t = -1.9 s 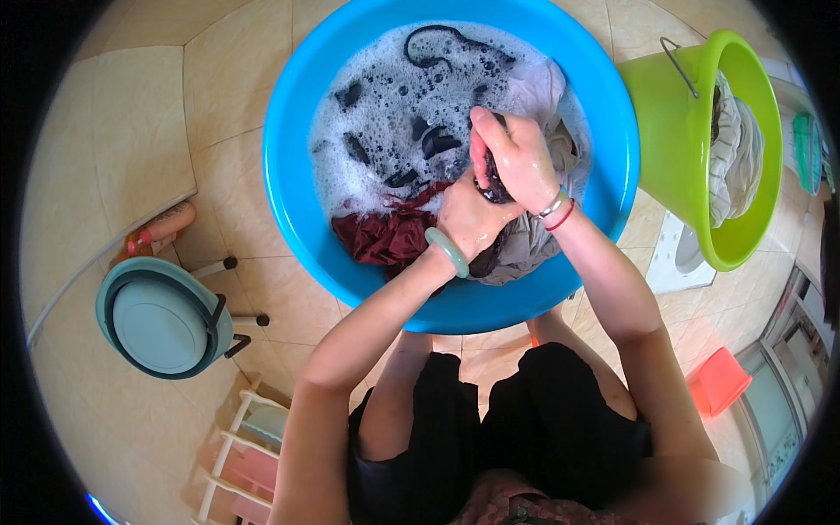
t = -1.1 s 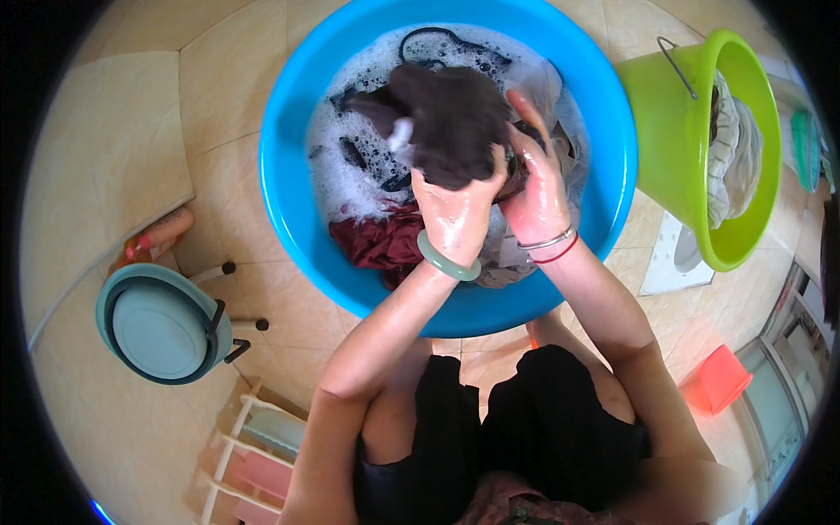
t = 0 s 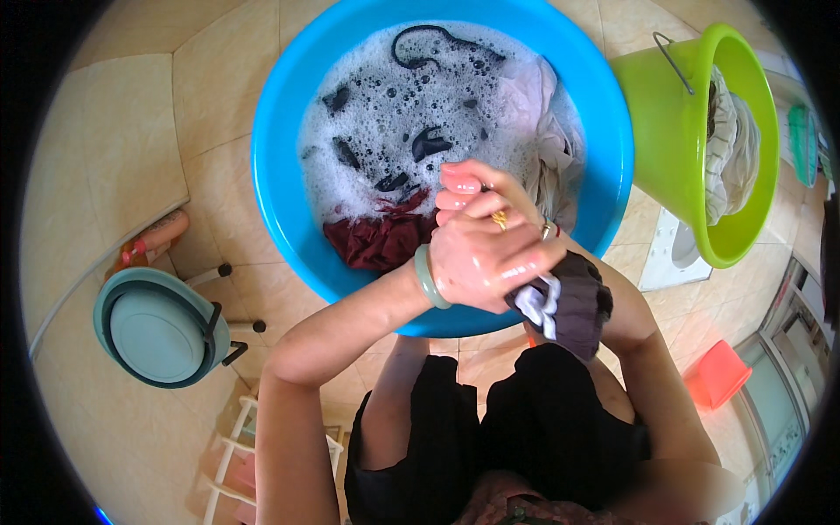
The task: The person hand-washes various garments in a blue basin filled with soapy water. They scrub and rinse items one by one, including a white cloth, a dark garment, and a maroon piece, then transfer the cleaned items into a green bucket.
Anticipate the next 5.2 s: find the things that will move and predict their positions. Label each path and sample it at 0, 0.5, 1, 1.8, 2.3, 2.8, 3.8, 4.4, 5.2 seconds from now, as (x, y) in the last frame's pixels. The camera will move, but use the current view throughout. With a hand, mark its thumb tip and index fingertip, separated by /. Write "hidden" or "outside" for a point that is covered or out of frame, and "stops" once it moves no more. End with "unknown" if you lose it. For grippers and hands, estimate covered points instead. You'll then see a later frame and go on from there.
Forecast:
dark brown garment with white trim: (562, 297) (456, 181) (554, 212) (759, 151) (724, 75) (738, 98) stops
navy garment with blue stripes: (428, 144) (428, 144) (428, 144) (428, 144) (428, 144) (428, 144) (493, 175) (414, 126) (396, 158)
left hand: (521, 278)/(553, 240) (373, 163)/(403, 145) (390, 142)/(512, 151) (762, 97)/(733, 50) (712, 106)/(700, 60) (389, 175)/(377, 127) (423, 182)/(403, 118) (376, 145)/(369, 132) (379, 146)/(404, 132)
right hand: (452, 157)/(472, 188) (581, 143)/(535, 158) (633, 181)/(629, 137) (745, 186)/(769, 170) (723, 90)/(733, 80) (432, 183)/(415, 143) (596, 193)/(557, 160) (447, 146)/(451, 88) (358, 271)/(362, 247)

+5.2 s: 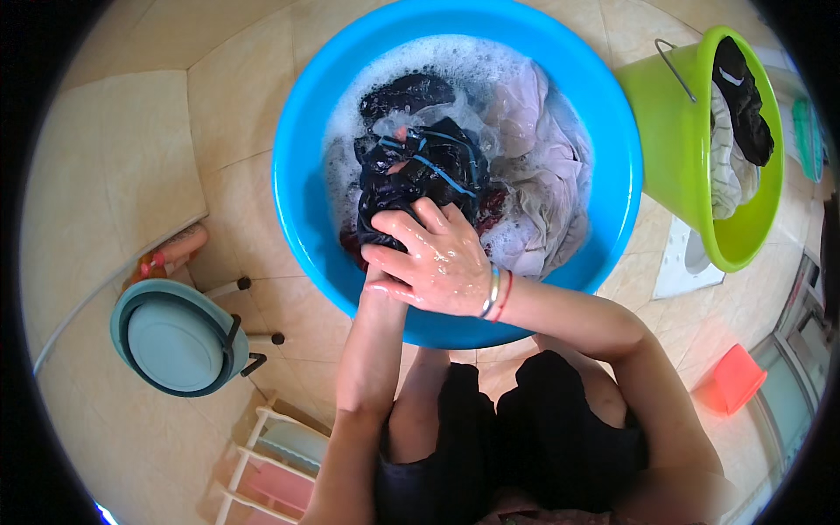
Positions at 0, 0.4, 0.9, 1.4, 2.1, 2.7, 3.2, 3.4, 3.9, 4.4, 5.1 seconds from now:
navy garment with blue stripes: (417, 177) (427, 168) (446, 164) (418, 164) (433, 168) (430, 174) (431, 183) (433, 183) (427, 214) (433, 174) (440, 182)
left hand: (399, 164)/(423, 149) (406, 158)/(431, 150) (407, 159)/(399, 160) (385, 149)/(398, 136) (398, 164)/(420, 144) (391, 170)/(378, 161) (377, 143)/(415, 127) (386, 146)/(413, 126) (397, 169)/(424, 155) (398, 160)/(388, 148) (382, 145)/(427, 134)
right hand: (381, 284)/(385, 261) (398, 198)/(421, 204) (478, 114)/(491, 114) (421, 170)/(436, 158) (382, 227)/(405, 229) (456, 154)/(462, 126) (398, 272)/(407, 257) (376, 283)/(391, 271) (414, 159)/(427, 166) (464, 146)/(469, 134) (372, 271)/(375, 261)

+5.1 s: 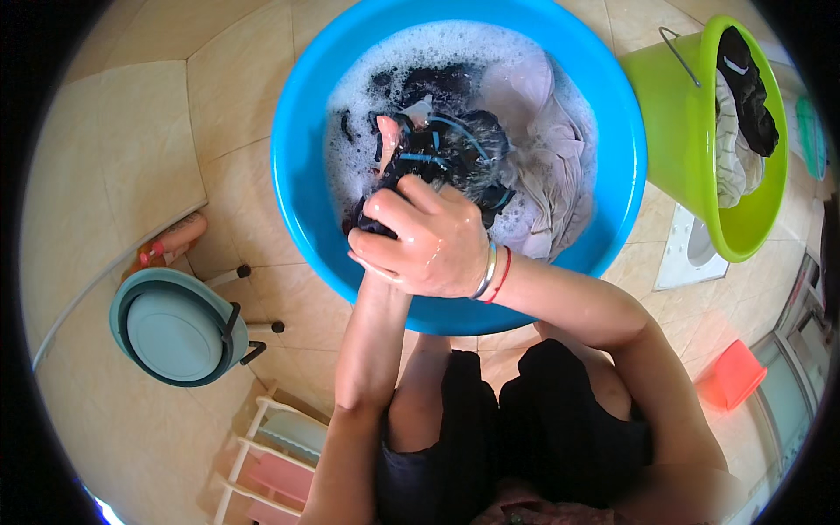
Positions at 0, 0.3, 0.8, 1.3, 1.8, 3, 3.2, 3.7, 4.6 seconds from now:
navy garment with blue stripes: (440, 164) (420, 207) (462, 152) (450, 177) (456, 185) (430, 156) (419, 170) (466, 196) (424, 165)
left hand: (380, 128)/(426, 116) (387, 157)/(414, 142) (470, 232)/(482, 188) (426, 153)/(405, 123) (427, 138)/(443, 129) (442, 185)/(429, 168) (368, 158)/(393, 143) (448, 197)/(443, 164) (381, 183)/(410, 135)
right hand: (370, 255)/(373, 245) (410, 161)/(428, 164) (500, 110)/(476, 96) (441, 142)/(455, 106) (382, 286)/(394, 273) (461, 154)/(444, 145) (462, 177)/(464, 165) (510, 155)/(446, 150) (507, 162)/(505, 128)

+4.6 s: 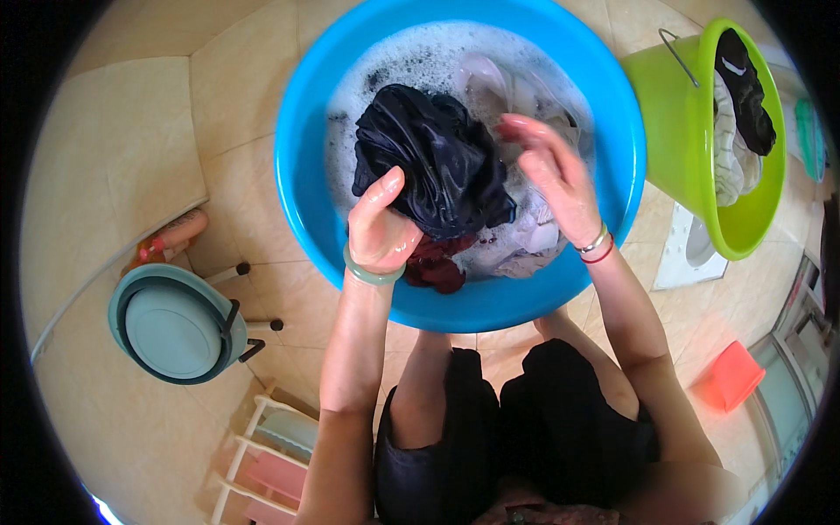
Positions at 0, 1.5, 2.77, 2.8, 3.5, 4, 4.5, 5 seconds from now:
navy garment with blue stripes: (430, 160) (480, 134) (466, 138) (467, 139) (464, 151) (451, 173) (446, 167) (443, 193)
left hand: (388, 177)/(417, 131) (372, 222)/(392, 208) (414, 196)/(407, 184) (408, 189)/(406, 188) (410, 201)/(404, 145) (420, 145)/(399, 107) (411, 146)/(428, 127) (411, 157)/(432, 137)
right hand: (512, 159)/(510, 127) (597, 120)/(592, 102) (562, 96)/(567, 70) (544, 104)/(554, 64) (513, 100)/(505, 66) (468, 122)/(451, 89) (396, 283)/(388, 261) (415, 130)/(424, 129)

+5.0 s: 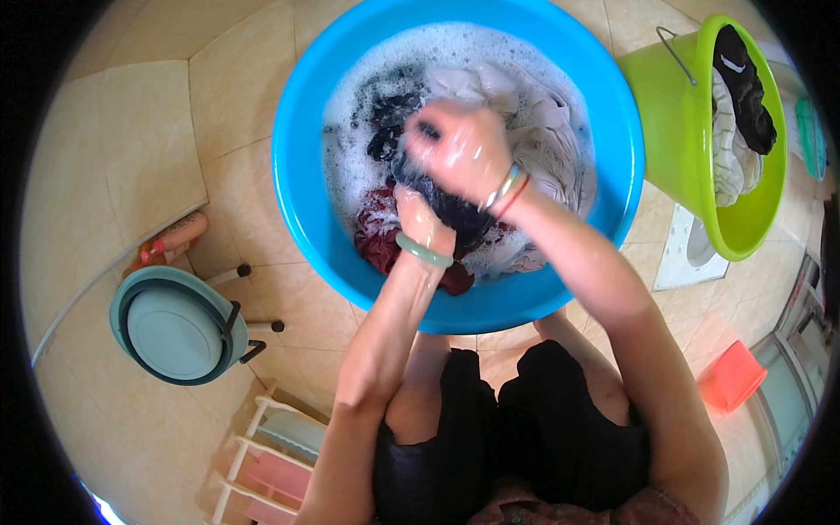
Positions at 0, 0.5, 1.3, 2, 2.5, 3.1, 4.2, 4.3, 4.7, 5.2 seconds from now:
navy garment with blue stripes: (440, 194) (436, 167) (441, 181) (434, 164) (436, 155) (438, 173) (438, 173) (431, 185) (437, 180) (446, 169)
left hand: (409, 158)/(429, 137) (405, 157)/(393, 128) (386, 136)/(415, 119) (388, 164)/(381, 132) (393, 141)/(401, 119) (383, 160)/(399, 140) (407, 146)/(401, 109) (397, 148)/(415, 120) (396, 161)/(407, 137) (385, 152)/(402, 135)
right hand: (411, 131)/(420, 130) (461, 158)/(452, 129) (371, 252)/(386, 248) (448, 136)/(460, 98) (418, 225)/(419, 219) (361, 222)/(382, 220) (401, 272)/(396, 265) (375, 284)/(384, 277) (376, 222)/(393, 217) (471, 93)/(477, 99)

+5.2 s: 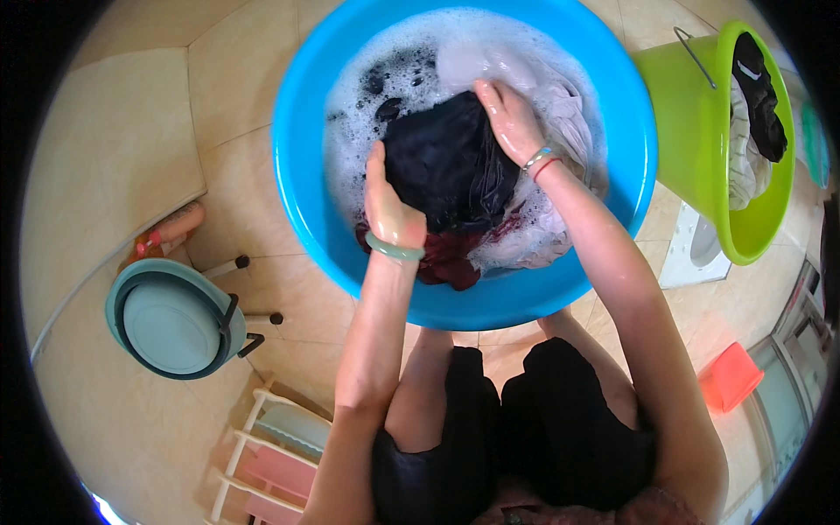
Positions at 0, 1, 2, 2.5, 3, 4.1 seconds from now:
navy garment with blue stripes: (449, 163) (460, 171) (435, 169) (440, 171) (457, 197) (466, 117)
left hand: (386, 145)/(404, 127) (395, 147)/(416, 118) (394, 143)/(394, 129) (404, 158)/(413, 121) (410, 158)/(421, 157) (433, 193)/(413, 163)
right hand: (476, 84)/(480, 91) (367, 249)/(390, 240) (444, 121)/(437, 107) (370, 260)/(355, 241) (453, 114)/(467, 117) (467, 190)/(494, 129)

